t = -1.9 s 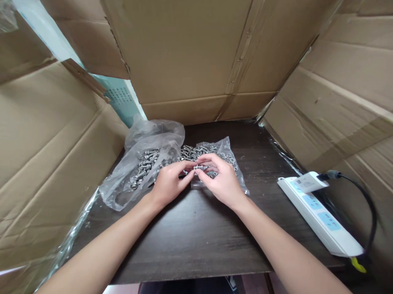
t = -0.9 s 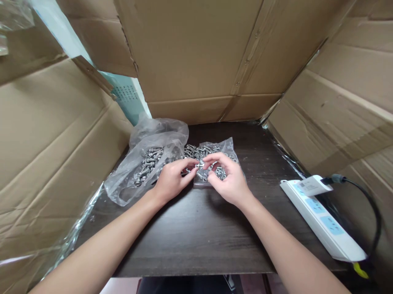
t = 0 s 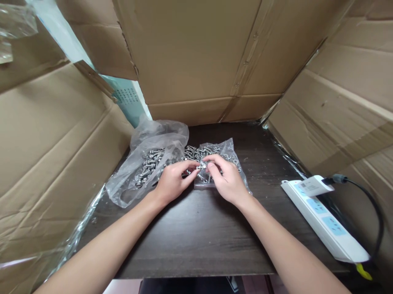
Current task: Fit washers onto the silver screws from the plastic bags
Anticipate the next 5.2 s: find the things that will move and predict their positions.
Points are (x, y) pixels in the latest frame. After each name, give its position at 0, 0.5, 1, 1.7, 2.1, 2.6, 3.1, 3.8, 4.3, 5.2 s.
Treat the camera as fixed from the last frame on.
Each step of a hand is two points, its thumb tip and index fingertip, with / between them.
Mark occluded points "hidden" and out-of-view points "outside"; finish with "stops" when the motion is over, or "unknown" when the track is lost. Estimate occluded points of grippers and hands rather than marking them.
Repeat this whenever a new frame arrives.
left hand: (197, 170)/(200, 166) (199, 172)/(200, 169) (199, 173)/(201, 170) (199, 174)/(201, 170) (199, 173)/(202, 169) (200, 174)/(203, 171) (199, 175)/(202, 172) (198, 173)/(201, 171) (199, 175)/(201, 173) (200, 176)/(201, 176)
right hand: (210, 163)/(203, 162) (209, 166)/(202, 160) (208, 166)/(200, 165) stops

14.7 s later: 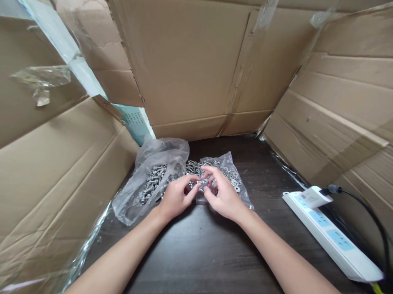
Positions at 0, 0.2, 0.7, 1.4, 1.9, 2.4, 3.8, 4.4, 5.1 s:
right hand: (206, 187)/(200, 170) (206, 182)/(199, 171) (206, 182)/(198, 173) (206, 183)/(199, 175) (207, 182)/(199, 175) (207, 182)/(199, 176) (205, 186)/(197, 174) (204, 186)/(198, 175) (208, 179)/(203, 172)

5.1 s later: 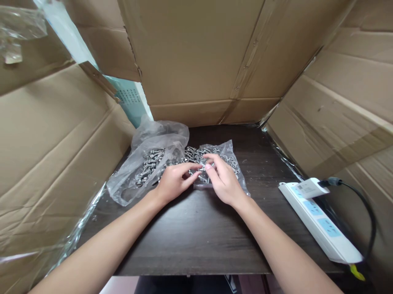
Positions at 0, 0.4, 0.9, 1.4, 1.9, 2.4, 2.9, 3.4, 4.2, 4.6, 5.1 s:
right hand: (207, 165)/(201, 158) (204, 170)/(201, 157) (202, 170)/(199, 160) (205, 169)/(199, 161) (205, 171)/(198, 163) (206, 171)/(198, 164) (205, 174)/(198, 161) (203, 172)/(198, 161) (209, 168)/(200, 161) (210, 168)/(200, 161) (205, 170)/(199, 162)

